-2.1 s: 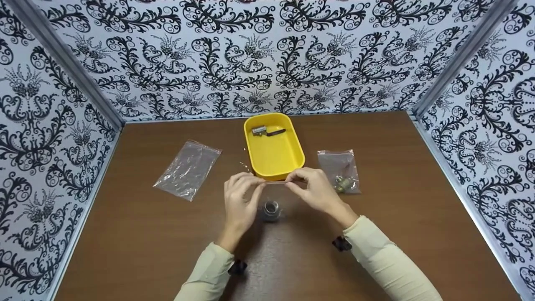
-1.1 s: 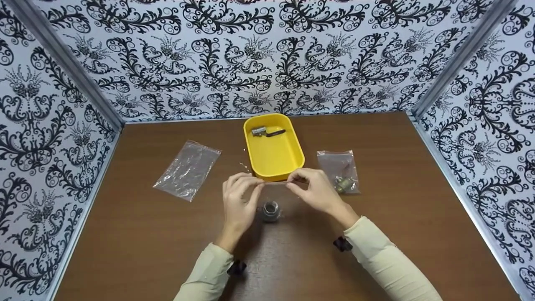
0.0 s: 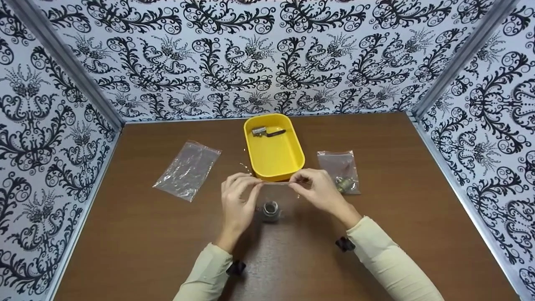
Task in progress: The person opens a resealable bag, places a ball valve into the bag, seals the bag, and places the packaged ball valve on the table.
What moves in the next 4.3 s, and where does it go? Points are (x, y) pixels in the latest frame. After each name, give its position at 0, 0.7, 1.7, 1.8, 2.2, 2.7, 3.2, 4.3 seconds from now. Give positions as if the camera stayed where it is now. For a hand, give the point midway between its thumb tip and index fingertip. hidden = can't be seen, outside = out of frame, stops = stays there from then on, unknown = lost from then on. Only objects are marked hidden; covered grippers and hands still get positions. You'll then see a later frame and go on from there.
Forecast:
clear zip bag containing large steel ball valve: (267, 203) (268, 203) (274, 205) (275, 204) (277, 205) stops
left hand: (263, 185) (262, 184) (275, 187) (276, 186) (283, 186) stops

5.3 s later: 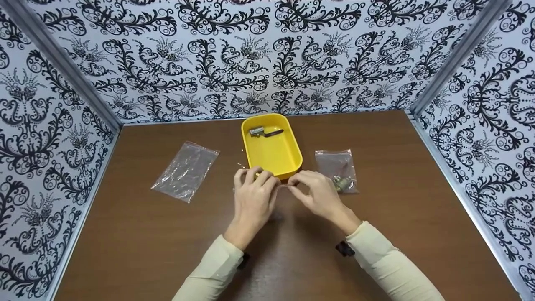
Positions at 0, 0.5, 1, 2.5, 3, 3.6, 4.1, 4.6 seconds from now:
clear zip bag containing large steel ball valve: (276, 205) (269, 204) (268, 201) (267, 200) (268, 199) (280, 202) (306, 191) (353, 172)
left hand: (279, 186) (269, 186) (250, 184) (243, 181) (242, 180) (253, 184) (244, 184) (238, 183)
right hand: (290, 188) (291, 189) (294, 188) (277, 200) (282, 199) (295, 194) (321, 187) (370, 171)

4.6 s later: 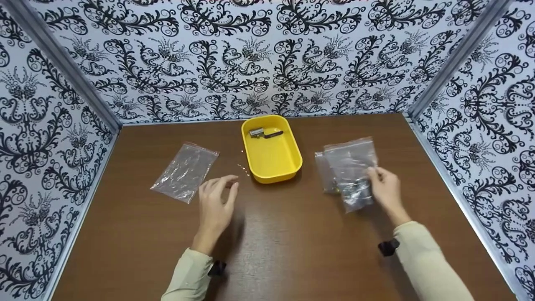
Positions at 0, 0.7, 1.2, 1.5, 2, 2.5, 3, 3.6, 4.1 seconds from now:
clear zip bag containing large steel ball valve: (353, 174) (378, 171) (375, 169) (375, 170) (374, 170) (379, 171) stops
empty clear zip bag: (186, 172) (186, 172) (186, 172) (186, 172) (186, 172) (186, 172) (186, 172) (196, 173) (198, 174)
left hand: (238, 183) (239, 188) (236, 193) (235, 195) (228, 196) (221, 184) (218, 181) (223, 181) (236, 182)
right hand: (369, 173) (396, 172) (395, 167) (399, 166) (395, 164) (328, 180) (296, 197) (289, 202) (286, 202)

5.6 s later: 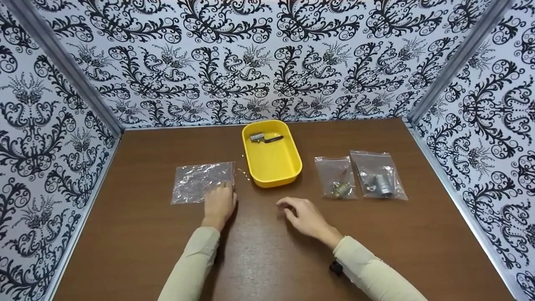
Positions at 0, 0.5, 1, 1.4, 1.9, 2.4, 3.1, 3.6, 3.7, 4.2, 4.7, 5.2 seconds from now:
empty clear zip bag: (203, 182) (212, 180) (230, 185) (244, 197) (246, 195) (251, 195) (253, 199) stops
left hand: (233, 192) (221, 178) (239, 194) (272, 211) (276, 211) (278, 210) (277, 212) stops
right hand: (282, 209) (280, 208) (268, 204) (271, 203) (276, 210) (277, 210) (278, 211) stops

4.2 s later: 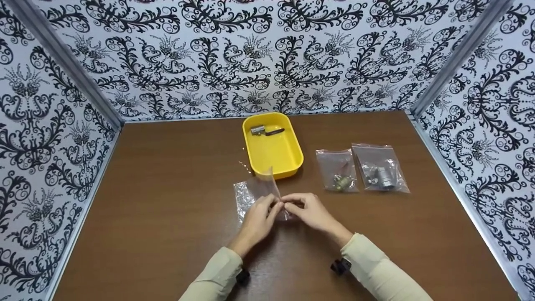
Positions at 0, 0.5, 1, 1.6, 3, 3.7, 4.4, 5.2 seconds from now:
left hand: (283, 208) (282, 208) (280, 207) (282, 210) (281, 213) (285, 219) (283, 221) (278, 194)
right hand: (283, 205) (282, 207) (281, 207) (284, 208) (285, 204) (286, 192) (286, 181) (281, 189)

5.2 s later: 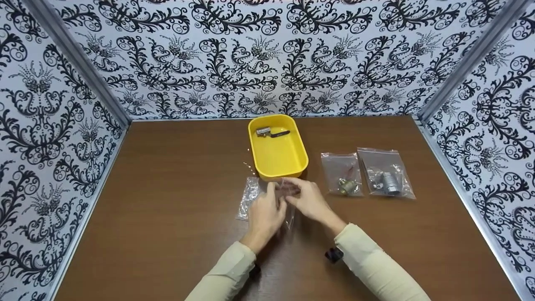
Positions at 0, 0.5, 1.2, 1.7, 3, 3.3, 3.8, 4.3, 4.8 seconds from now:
empty clear zip bag: (263, 201) (260, 208) (257, 207) stops
yellow plastic tray: (278, 147) (278, 147) (278, 147) (280, 149) (289, 159) stops
small steel ball valve with black handle: (267, 132) (267, 132) (267, 132) (267, 132) (267, 132) (267, 132) (273, 137) (274, 151) (275, 159)
left hand: (282, 196) (276, 192) (266, 192) (265, 192) (268, 196) stops
right hand: (285, 191) (286, 199) (285, 177) (286, 176) (289, 157) (284, 156) (282, 155) (288, 169) (282, 168)

